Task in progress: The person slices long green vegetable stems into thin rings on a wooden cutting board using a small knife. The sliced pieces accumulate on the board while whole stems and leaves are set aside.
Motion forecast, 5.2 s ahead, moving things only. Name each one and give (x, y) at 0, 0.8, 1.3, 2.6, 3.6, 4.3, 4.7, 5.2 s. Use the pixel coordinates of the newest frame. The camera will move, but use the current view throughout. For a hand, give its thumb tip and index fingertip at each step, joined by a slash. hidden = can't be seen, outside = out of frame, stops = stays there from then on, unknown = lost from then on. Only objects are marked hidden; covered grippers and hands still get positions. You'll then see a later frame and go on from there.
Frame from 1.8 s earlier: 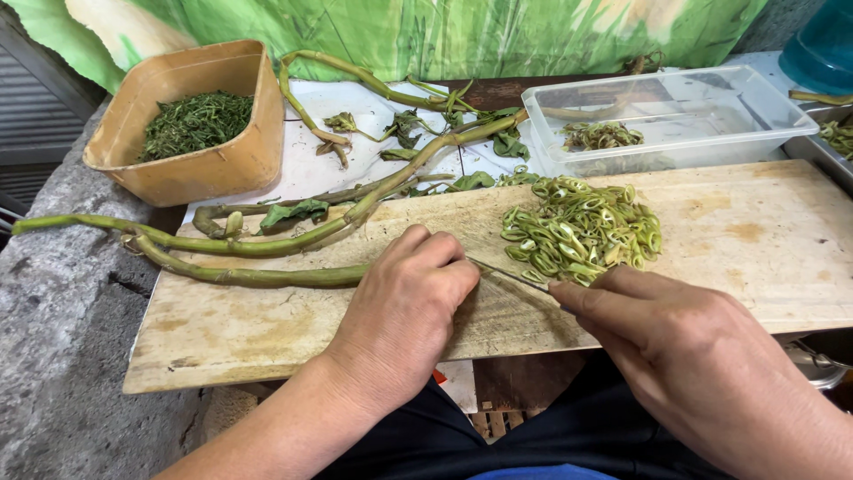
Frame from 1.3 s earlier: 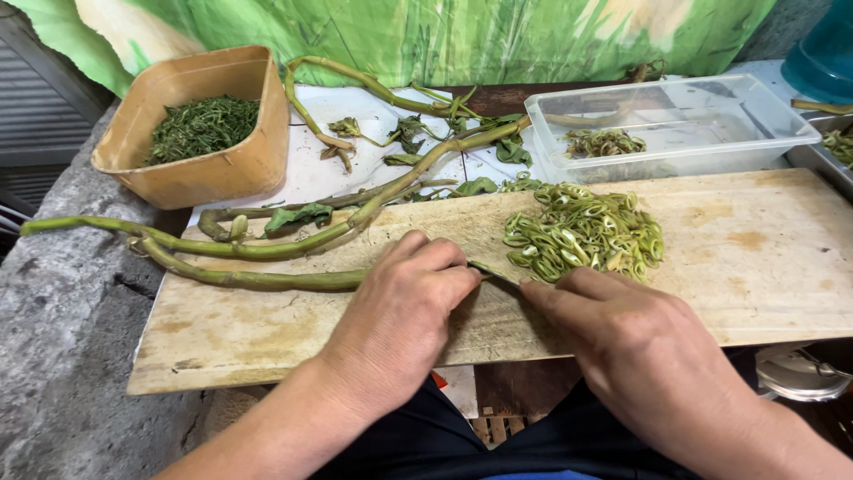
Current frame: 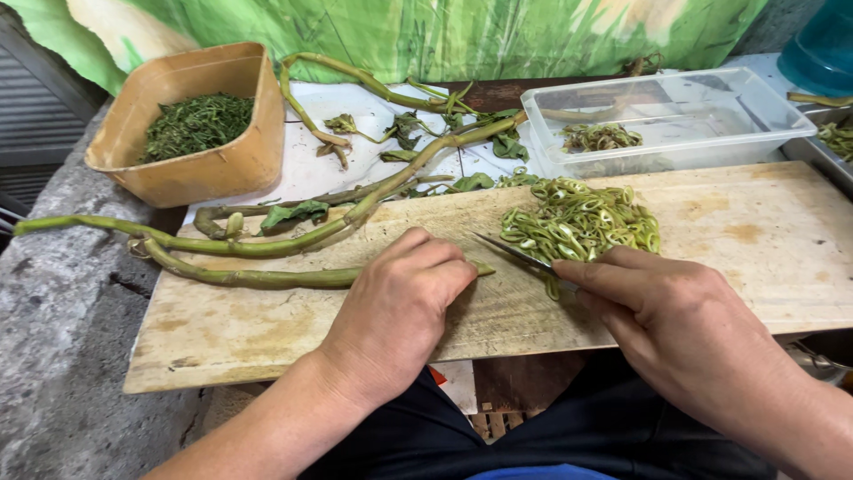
small knife: (536, 263) (509, 277) (527, 277) (538, 291) (537, 288) (533, 268) (542, 286) (547, 264)
left hand: (446, 290)/(466, 282) (456, 290)/(471, 286) (443, 290)/(462, 287) (445, 292)/(462, 292) (436, 297)/(473, 277) (450, 288)/(474, 273) (451, 284)/(473, 275) (452, 277)/(484, 267)
right hand: (593, 304)/(562, 268) (562, 318)/(530, 285) (592, 318)/(558, 283) (605, 339)/(565, 292) (602, 334)/(561, 289) (586, 299)/(563, 274) (605, 331)/(564, 288) (590, 302)/(570, 274)

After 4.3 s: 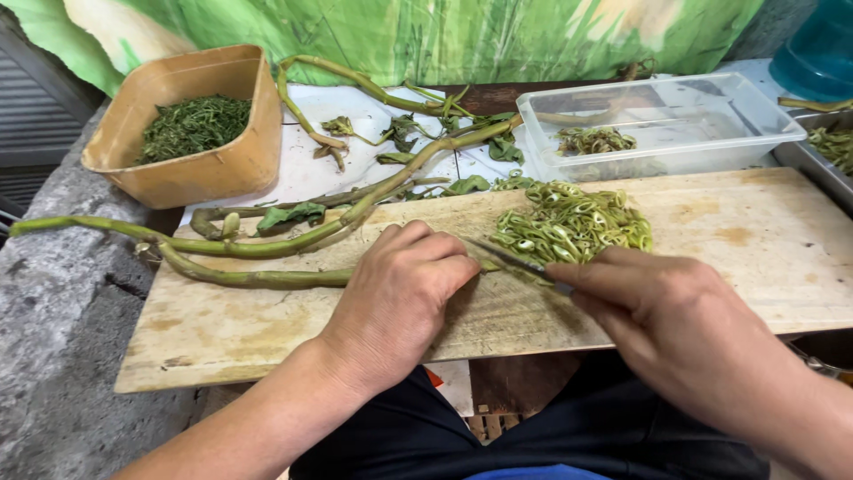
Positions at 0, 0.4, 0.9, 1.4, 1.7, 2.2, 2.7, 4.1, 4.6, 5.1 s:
small knife: (530, 268) (540, 286) (544, 264) (624, 255) (563, 267) (545, 283) (538, 274) (528, 274) (539, 266) (534, 279)
left hand: (448, 288)/(472, 273) (449, 284)/(471, 276) (451, 277)/(482, 267) (480, 267)/(497, 260) (466, 277)/(485, 268) (463, 282)/(476, 278) (464, 274)/(489, 266) (465, 278)/(484, 277) (463, 277)/(484, 267) (453, 288)/(472, 277)
right hand: (584, 299)/(560, 274) (602, 330)/(562, 288) (588, 302)/(567, 274) (676, 288)/(651, 261) (616, 300)/(586, 266) (610, 331)/(573, 287) (604, 316)/(562, 278) (603, 329)/(548, 284) (579, 301)/(560, 269) (600, 327)/(564, 290)

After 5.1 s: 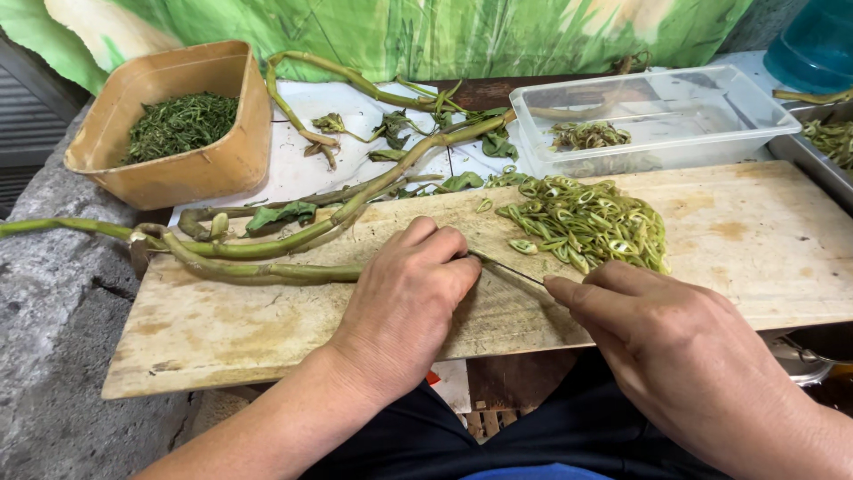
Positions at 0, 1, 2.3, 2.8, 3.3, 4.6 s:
small knife: (528, 277) (522, 277) (525, 271) (517, 263) (527, 268) (527, 267)
left hand: (446, 288)/(465, 277) (447, 287)/(464, 281) (450, 281)/(476, 261) (443, 278)/(474, 258) (445, 281)/(473, 265) (444, 275)/(474, 258)
right hand: (594, 325)/(558, 288) (588, 323)/(551, 285) (598, 321)/(545, 274) (564, 303)/(539, 270) (588, 309)/(553, 274) (590, 310)/(547, 267)

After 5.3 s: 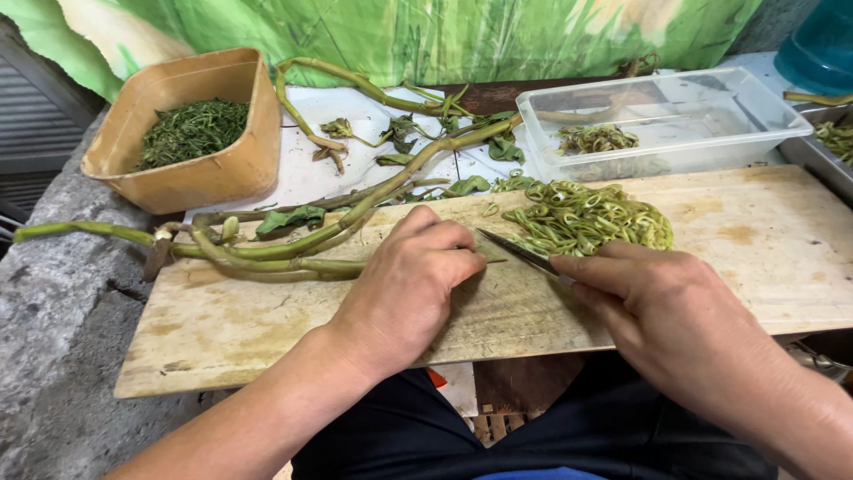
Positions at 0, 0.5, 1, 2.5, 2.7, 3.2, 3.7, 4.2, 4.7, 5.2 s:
right hand: (582, 294)/(558, 264) (610, 327)/(559, 274) (577, 302)/(549, 266) (589, 303)/(555, 270) (589, 305)/(555, 269) (588, 287)/(570, 262) (591, 309)/(568, 280) (571, 305)/(544, 267) (577, 289)/(557, 263) (585, 303)/(560, 274)

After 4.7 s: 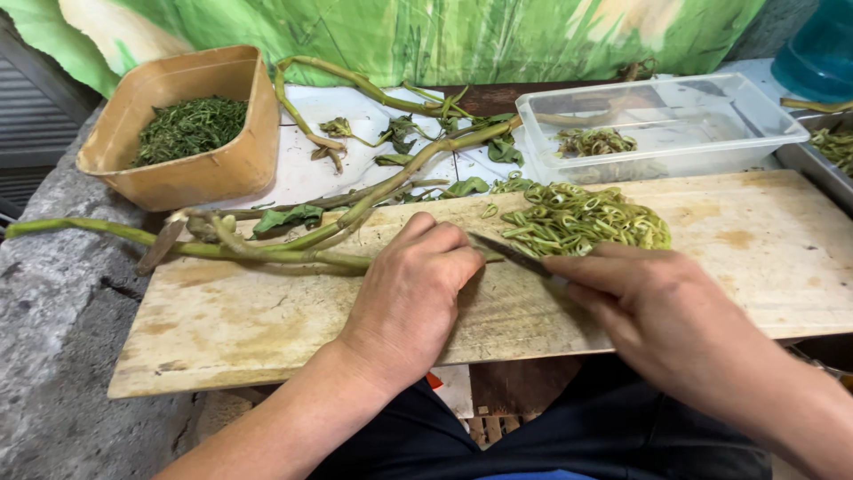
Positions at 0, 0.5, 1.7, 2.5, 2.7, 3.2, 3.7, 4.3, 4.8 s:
small knife: (529, 263) (527, 267) (519, 266) (526, 263) (518, 268) (514, 268) (521, 270) (510, 266) (536, 268)
left hand: (459, 275)/(473, 270) (452, 279)/(464, 276) (448, 281)/(464, 276) (437, 286)/(456, 280) (437, 290)/(456, 282) (446, 271)/(460, 276) (440, 276)/(462, 271) (455, 263)/(467, 265) (451, 268)/(465, 273)
right hand: (571, 291)/(551, 265) (579, 305)/(554, 276) (579, 307)/(546, 272) (582, 301)/(550, 271) (577, 310)/(546, 275) (556, 303)/(531, 270) (578, 308)/(547, 276) (552, 303)/(530, 272) (591, 305)/(561, 271)

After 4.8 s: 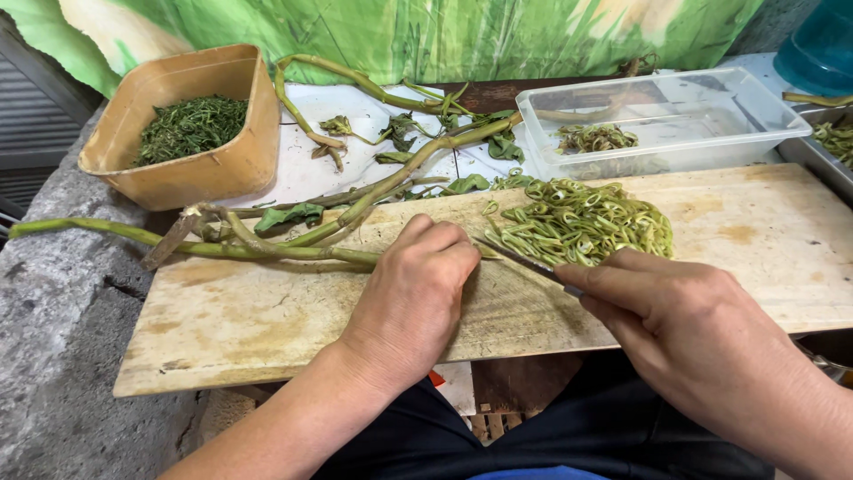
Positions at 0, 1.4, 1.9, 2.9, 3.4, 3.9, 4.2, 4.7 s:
small knife: (538, 268) (529, 272) (524, 268) (523, 270) (512, 264) (531, 274) (531, 276) (517, 265)
right hand: (594, 305)/(563, 271) (589, 313)/(558, 279) (595, 320)/(543, 267) (592, 317)/(546, 275) (554, 303)/(532, 269) (600, 324)/(557, 277) (607, 325)/(557, 277) (564, 305)/(540, 275)

